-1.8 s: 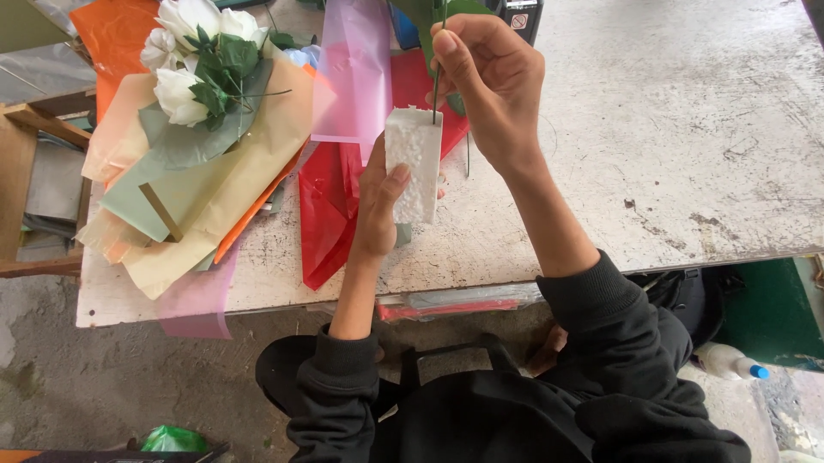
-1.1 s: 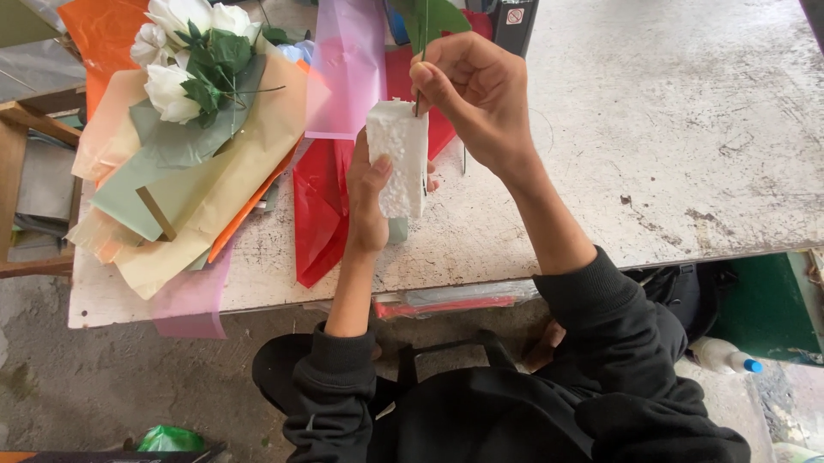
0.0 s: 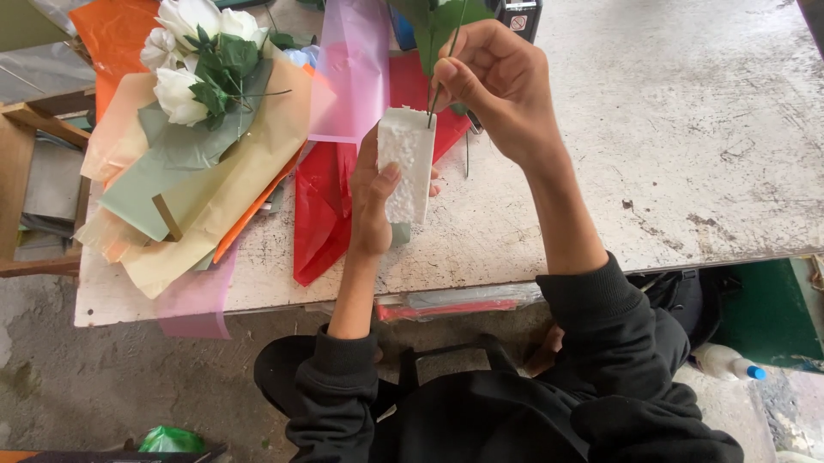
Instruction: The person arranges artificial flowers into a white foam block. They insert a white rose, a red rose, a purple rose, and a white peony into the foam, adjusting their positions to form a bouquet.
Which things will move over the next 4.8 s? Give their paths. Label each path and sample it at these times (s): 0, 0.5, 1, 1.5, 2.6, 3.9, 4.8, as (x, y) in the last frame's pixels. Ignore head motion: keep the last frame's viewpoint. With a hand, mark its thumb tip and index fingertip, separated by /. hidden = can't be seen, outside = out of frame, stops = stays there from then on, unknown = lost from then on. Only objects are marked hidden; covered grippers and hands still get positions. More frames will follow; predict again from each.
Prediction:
white foam block: (406, 165) (414, 169) (412, 164) (421, 169) (414, 141) stops
purple artificial rose: (456, 18) (455, 21) (458, 22) (481, 16) (488, 17) (480, 18) (474, 21)
white artificial rose: hidden hidden hidden hidden (388, 18) (411, 21) (397, 21)
left hand: (398, 166)/(401, 123) (404, 171)/(402, 119) (404, 167)/(397, 115) (409, 172)/(412, 122) (450, 165)/(389, 117) stops
right hand: (440, 66)/(449, 66) (442, 70)/(430, 72) (442, 75)/(433, 74) (470, 44)/(456, 36) (457, 57)/(449, 53) (454, 78)/(439, 67) (447, 74)/(428, 68)

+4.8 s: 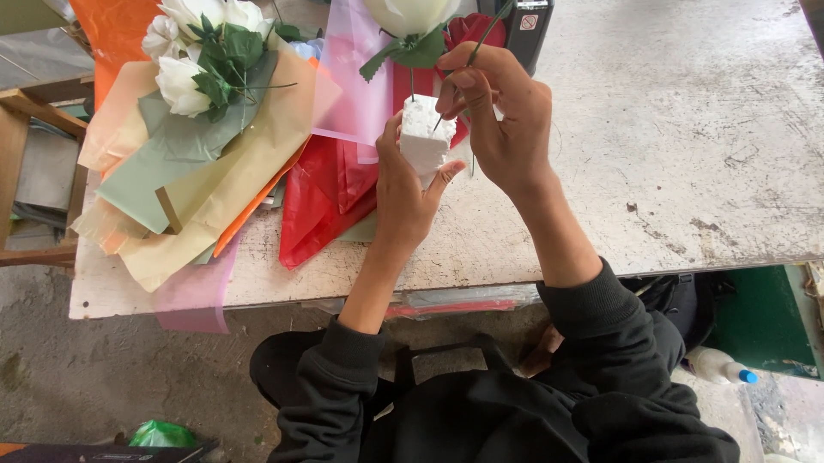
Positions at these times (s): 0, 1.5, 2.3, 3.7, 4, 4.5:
purple artificial rose: (497, 15) (556, 3) (533, 26) (513, 36) (492, 41) (486, 21)
white artificial rose: (412, 14) (422, 13) (406, 12) (403, 10) (394, 10) (380, 9)
left hand: (463, 165)/(401, 113) (458, 162)/(401, 114) (454, 159)/(397, 114) (452, 155)/(397, 111) stops
right hand: (467, 70)/(446, 62) (444, 104)/(438, 113) (429, 108)/(444, 111) (429, 115)/(433, 121) (426, 118)/(436, 118) (420, 106)/(428, 105)

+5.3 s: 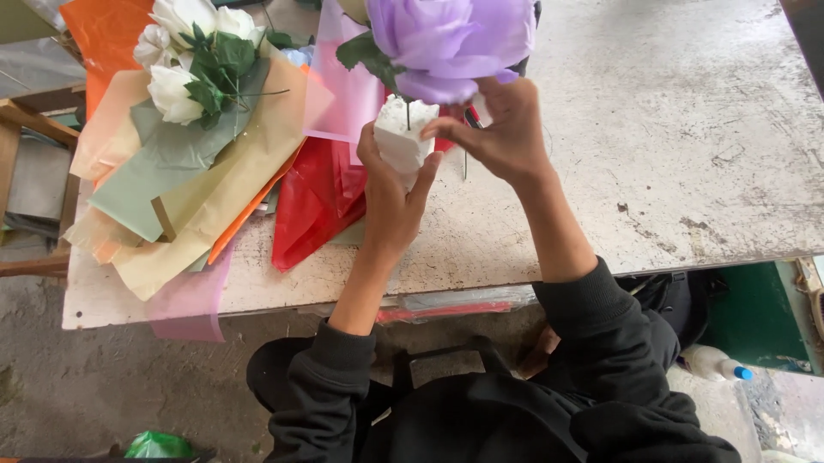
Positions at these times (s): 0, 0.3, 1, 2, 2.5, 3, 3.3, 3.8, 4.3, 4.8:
white foam block: (404, 134) (395, 134) (376, 127) (369, 141) (366, 141) (372, 141) stops
purple artificial rose: (451, 42) outside (331, 0) (373, 2) (402, 19) (426, 33) (414, 35) (420, 39) (423, 41) (432, 47)
white artificial rose: (354, 10) hidden hidden hidden (284, 12) (305, 13) (295, 11) (302, 16) (307, 16) (314, 17)
left hand: (436, 156)/(379, 120) (412, 154)/(377, 103) (403, 140)/(340, 114) (400, 151)/(337, 128) (406, 154)/(334, 138) (413, 157)/(340, 140) (413, 160)/(340, 140) (416, 160)/(344, 140) (416, 154)/(348, 135) (417, 155)/(350, 135)
right hand: (422, 130)/(434, 97) (525, 57)/(480, 64) (456, 95)/(453, 113) (458, 90)/(468, 107) (466, 109)/(464, 122) (489, 12)/outside (427, 62)/(431, 39) (408, 73)/(406, 68) (413, 80)/(417, 99) (409, 87)/(411, 93)

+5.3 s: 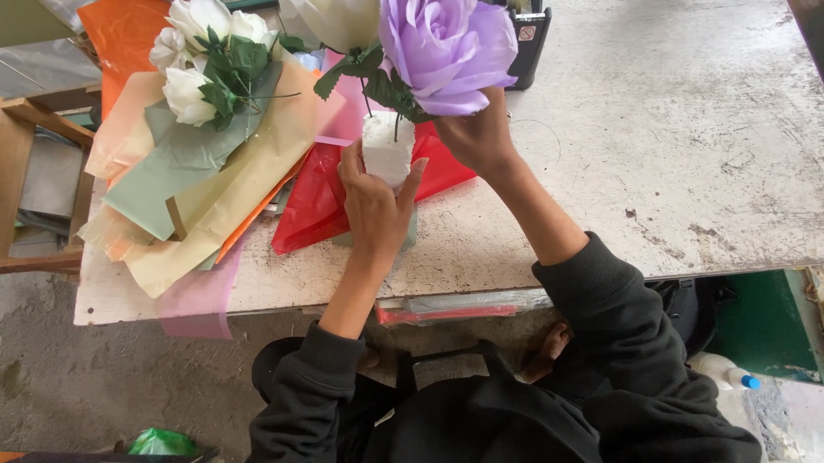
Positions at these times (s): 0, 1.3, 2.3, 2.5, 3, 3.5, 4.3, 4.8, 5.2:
white foam block: (388, 147) (382, 148) (372, 157) (373, 159) (374, 145) (365, 138) (368, 139) (350, 127) (365, 131)
purple artificial rose: (447, 51) (433, 51) (194, 22) (193, 17) (239, 22) (332, 21) outside outside outside
red artificial rose: hidden hidden (311, 13) (306, 16) (353, 12) outside outside outside outside
white artificial rose: (335, 22) (318, 24) hidden hidden hidden hidden hidden hidden hidden
left hand: (424, 160)/(359, 139) (418, 166)/(351, 144) (368, 164)/(335, 124) (364, 168)/(357, 130) (388, 160)/(338, 119) (391, 153)/(331, 124) (386, 142)/(327, 113) (365, 136)/(316, 108) (378, 145)/(334, 115)
right hand: (410, 98)/(409, 90) (398, 110)/(399, 86) (449, 57)/(422, 78) (424, 79)/(409, 96) (411, 92)/(404, 110) (420, 260)/(435, 185) (561, 90)/(562, 76) outside outside

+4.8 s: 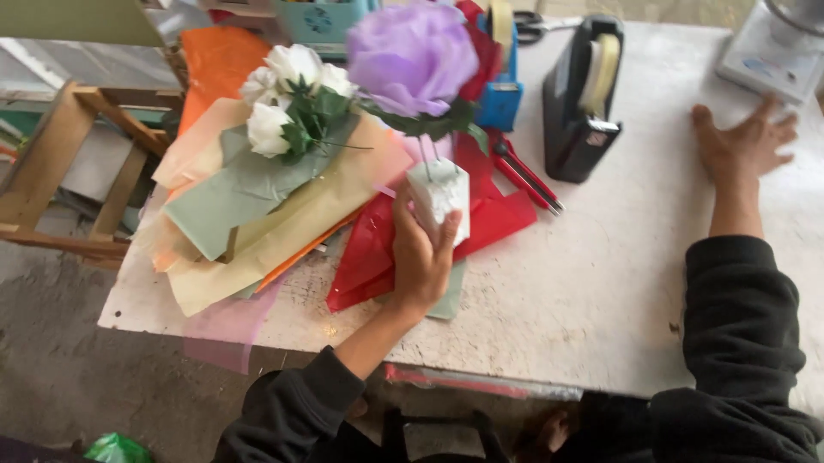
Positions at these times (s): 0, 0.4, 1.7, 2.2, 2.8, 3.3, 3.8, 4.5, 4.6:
white foam block: (440, 201) (455, 208) (458, 203) (459, 205) (465, 216) (472, 229) (487, 261) (493, 347) (484, 348)
purple artificial rose: (412, 58) (448, 81) (438, 75) (443, 79) (494, 184) (425, 73) (502, 97) (463, 176) (429, 181)
red artificial rose: (479, 54) (514, 82) (510, 80) (518, 83) (584, 125) (519, 79) (602, 111) (554, 201) (529, 197)
small white desk fan: (769, 54) (759, 75) hidden hidden (789, 111) stops
left hand: (455, 214)/(412, 176) (466, 225)/(426, 185) (473, 221)/(428, 181) (473, 224)/(429, 183) (488, 264)/(455, 249) (491, 249)/(448, 189) (499, 287)/(458, 218) (504, 371)/(469, 301) (498, 370)/(461, 301)
right hand: (698, 112)/(777, 99) (738, 78)/(757, 93) unknown

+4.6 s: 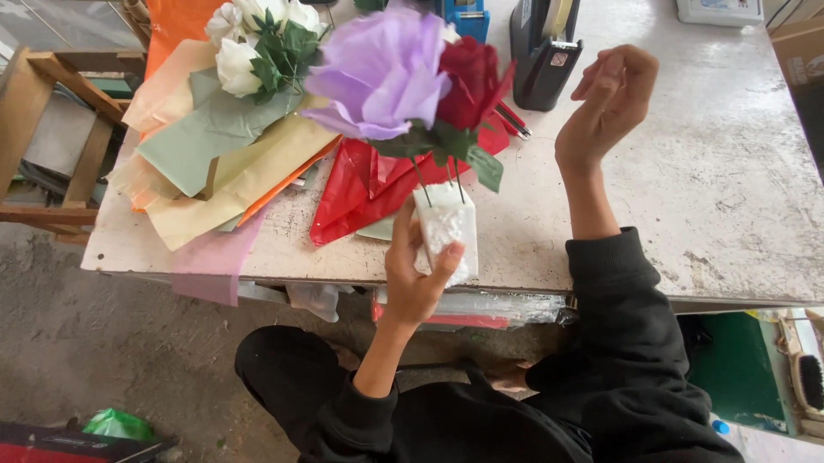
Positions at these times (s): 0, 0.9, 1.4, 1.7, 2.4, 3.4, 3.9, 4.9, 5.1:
white foam block: (445, 231) (435, 136) (436, 137) (434, 139) (434, 160) (452, 173) (446, 170) (426, 173) (422, 169)
purple artificial rose: (379, 73) (440, 4) outside outside (496, 30) (506, 74) (516, 84) (584, 104) (564, 82)
red artificial rose: (472, 81) hidden hidden hidden hidden hidden hidden (530, 74) (499, 62)
white artificial rose: hidden (374, 11) (397, 1) (394, 1) (415, 17) (431, 30) (438, 35) (467, 64) (445, 52)
white artificial peony: (238, 67) (238, 67) (238, 67) (239, 63) (547, 18) (698, 177) (631, 119) (654, 230) (631, 268)
left hand: (458, 248)/(421, 194) (436, 187)/(393, 146) (402, 179)/(354, 140) (416, 175)/(370, 133) (447, 187)/(396, 141) (471, 201)/(421, 142) (469, 193)/(419, 142) (449, 189)/(386, 159) (443, 189)/(385, 156)
right hand: (620, 62)/(599, 62) (314, 71)/(315, 97) (318, 64)/(313, 63) (284, 70)/(295, 61) (505, 117)/(510, 98) (540, 168)/(548, 153) (518, 144)/(501, 155) (504, 193)/(501, 177) (542, 253)/(479, 195)

